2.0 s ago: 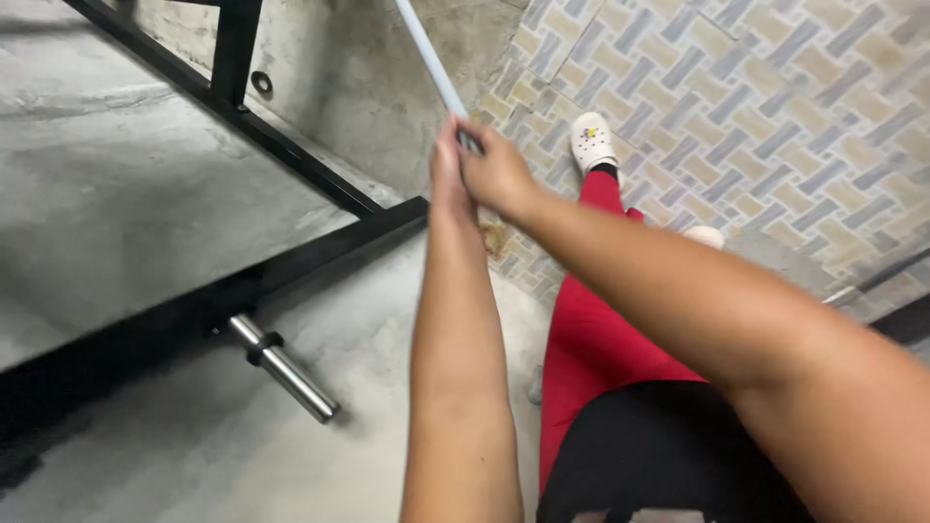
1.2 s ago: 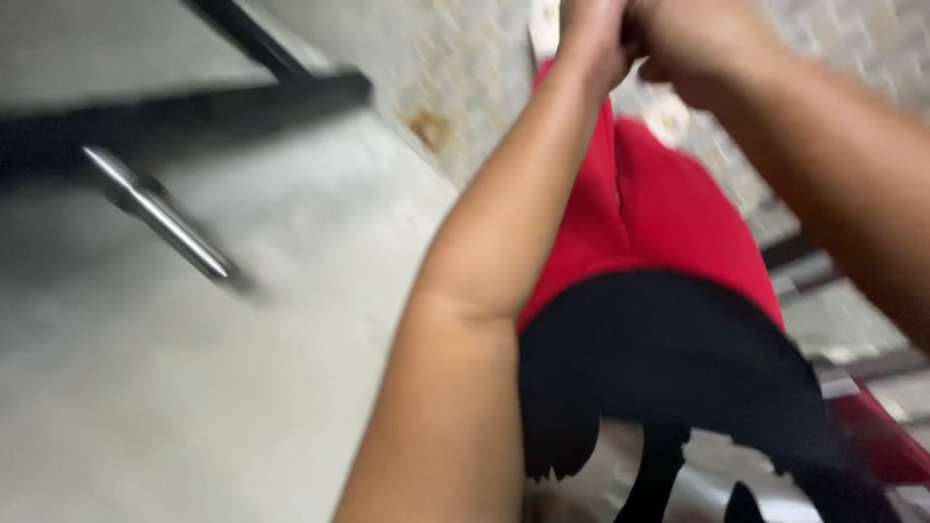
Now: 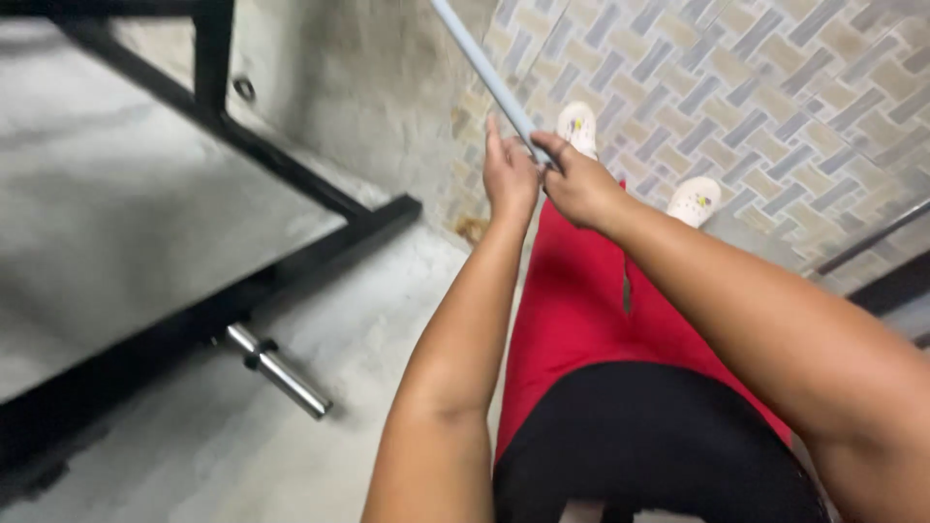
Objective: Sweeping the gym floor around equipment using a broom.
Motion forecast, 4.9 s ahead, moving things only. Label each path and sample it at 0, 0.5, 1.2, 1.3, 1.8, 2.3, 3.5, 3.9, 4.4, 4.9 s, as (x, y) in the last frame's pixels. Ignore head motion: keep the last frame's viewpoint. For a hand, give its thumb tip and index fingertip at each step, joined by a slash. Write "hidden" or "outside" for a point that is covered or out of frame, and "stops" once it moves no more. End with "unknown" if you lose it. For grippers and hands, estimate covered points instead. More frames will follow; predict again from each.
gray long-handled mop-style broom: (474, 55) (722, 107) (785, 184) (725, 147) outside (547, 41) (857, 205) (559, 52) (435, 49) (765, 142)
left hand: (518, 142)/(498, 117) (810, 195)/(861, 146) (890, 307)/(880, 284) (823, 269)/(818, 247) outside/(454, 16) (615, 114)/(630, 83) outside (658, 115)/(655, 103) (503, 96)/(507, 85) (846, 208)/(837, 207)
right hand: (551, 164)/(540, 128) (885, 253)/(884, 210) outside (878, 322)/(902, 298) (461, 58)/(468, 76) (669, 171)/(685, 172) outside (707, 149)/(739, 145) (525, 126)/(537, 126) outside

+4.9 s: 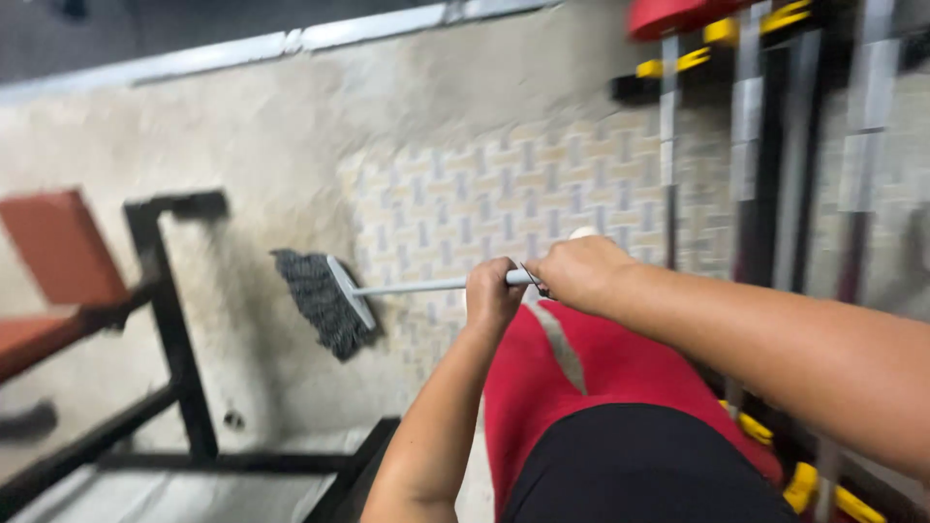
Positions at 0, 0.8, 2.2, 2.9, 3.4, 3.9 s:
gray long-handled mop-style broom: (421, 286) (713, 134) (457, 174) (700, 140) (535, 163) (395, 140)
left hand: (520, 272)/(514, 275) (837, 130)/(835, 123) (557, 199)/(545, 199) (826, 174)/(818, 168) (751, 193)/(748, 191) (515, 147)/(519, 152)
right hand: (546, 290)/(543, 277) outside (613, 218)/(618, 209) outside unknown

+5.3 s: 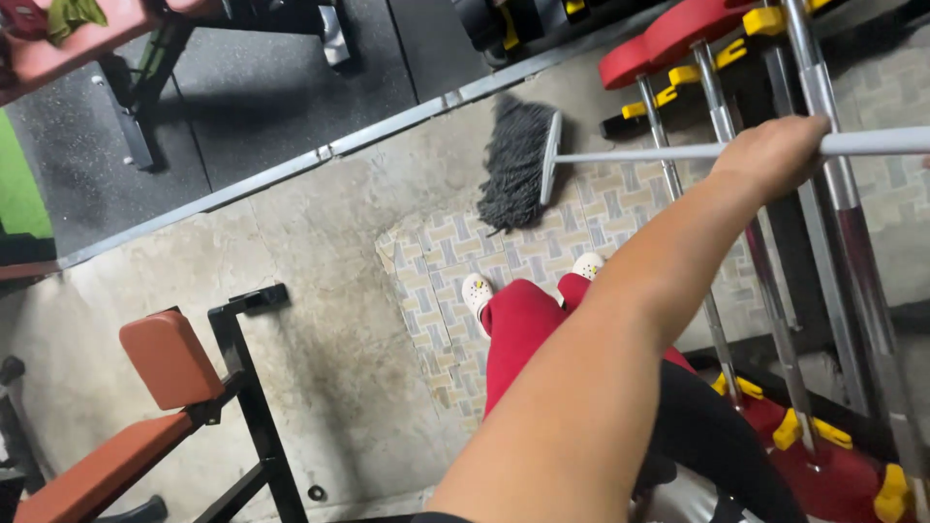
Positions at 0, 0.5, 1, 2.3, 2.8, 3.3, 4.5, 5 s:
gray long-handled mop-style broom: (654, 154) (548, 153) (416, 156) (554, 260) (670, 417) (616, 380) outside (551, 450)
left hand: (818, 157)/(820, 143) (665, 148)/(667, 146) (514, 120)/(512, 114) (629, 289)/(641, 279) outside (639, 476)/(640, 474) outside outside/(453, 519)

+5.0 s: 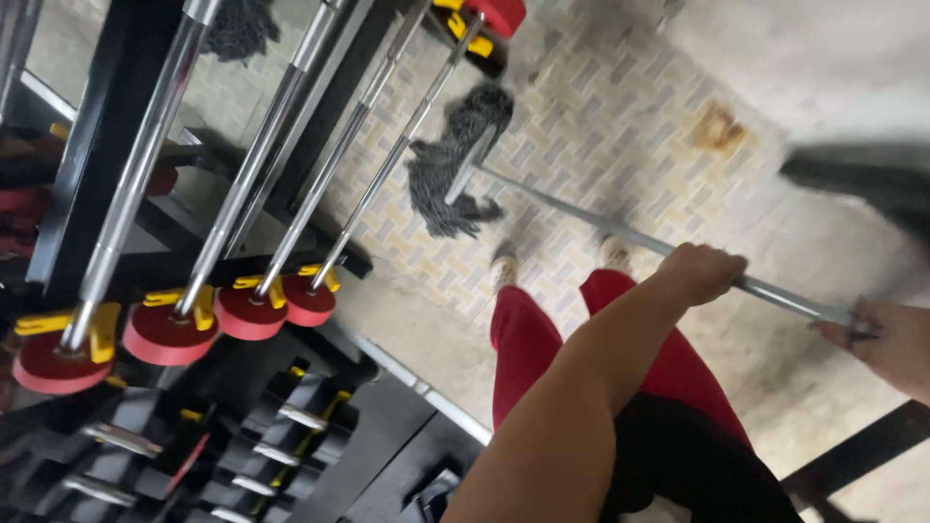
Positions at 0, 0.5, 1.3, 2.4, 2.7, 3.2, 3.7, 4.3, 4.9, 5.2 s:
gray long-handled mop-style broom: (589, 216) (508, 268) (495, 287) (421, 309) (467, 352) (625, 479) (520, 346) (404, 287) (535, 401) (632, 496)
left hand: (736, 281)/(736, 282) (603, 348)/(603, 342) (576, 368)/(587, 354) (479, 353)/(483, 335) (530, 400)/(542, 381) outside (600, 427)/(617, 412) (478, 345)/(476, 329) (594, 435)/(600, 415) outside/(699, 519)

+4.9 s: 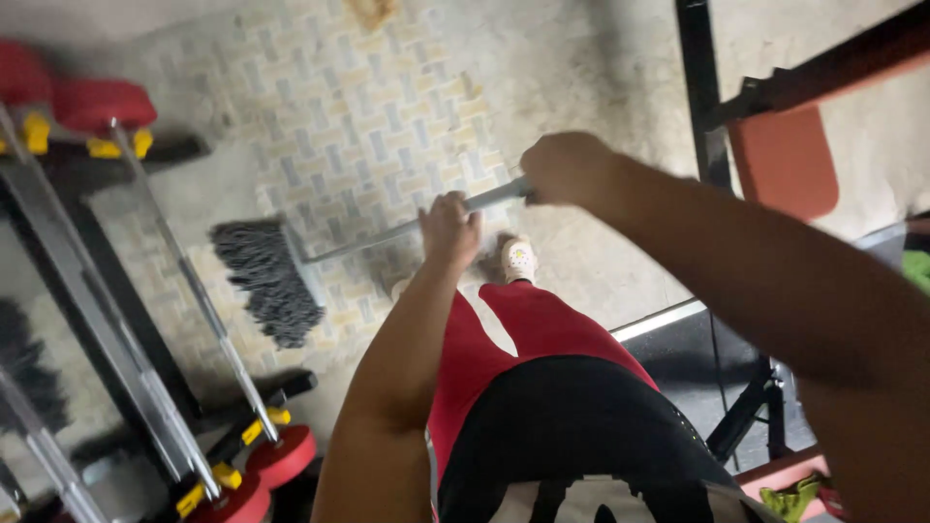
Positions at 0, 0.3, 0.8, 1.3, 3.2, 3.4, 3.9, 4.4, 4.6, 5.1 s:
gray long-handled mop-style broom: (385, 235) (498, 191) (473, 203) (267, 308) (406, 209) (272, 238) (331, 242) (424, 244) (386, 214) (348, 189)
left hand: (474, 212)/(459, 195) (591, 168)/(578, 155) (580, 182)/(568, 170) (368, 268)/(360, 266) (521, 213)/(522, 213) (378, 241)/(379, 243) (442, 254)/(443, 244) (514, 325)/(524, 314) (475, 312)/(478, 292) (399, 258)/(400, 250)
right hand: (534, 209)/(545, 189) (679, 173)/(703, 149) (659, 162)/(693, 151) (414, 263)/(431, 248) unknown

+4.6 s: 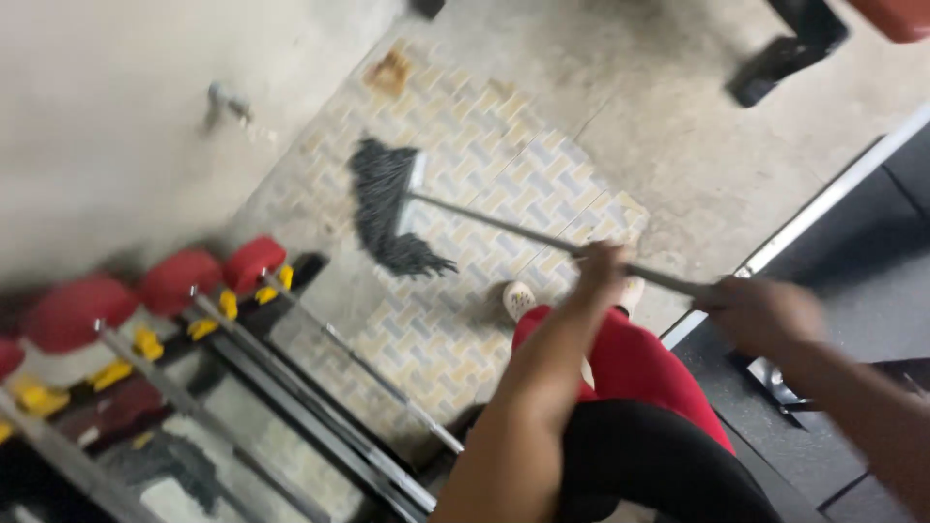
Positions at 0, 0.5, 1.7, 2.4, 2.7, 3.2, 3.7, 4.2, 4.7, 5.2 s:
gray long-handled mop-style broom: (509, 228) (471, 223) (438, 205) (679, 271) outside outside outside (814, 248) outside outside
left hand: (631, 277)/(623, 258) (533, 262)/(530, 255) (498, 261)/(491, 247) (753, 314)/(744, 302) outside outside outside (737, 231)/(710, 227) (912, 317)/(881, 308) outside
right hand: (699, 309)/(704, 304) (618, 310)/(593, 287) (544, 298)/(522, 269) (865, 365)/(841, 351) outside outside outside outside outside outside

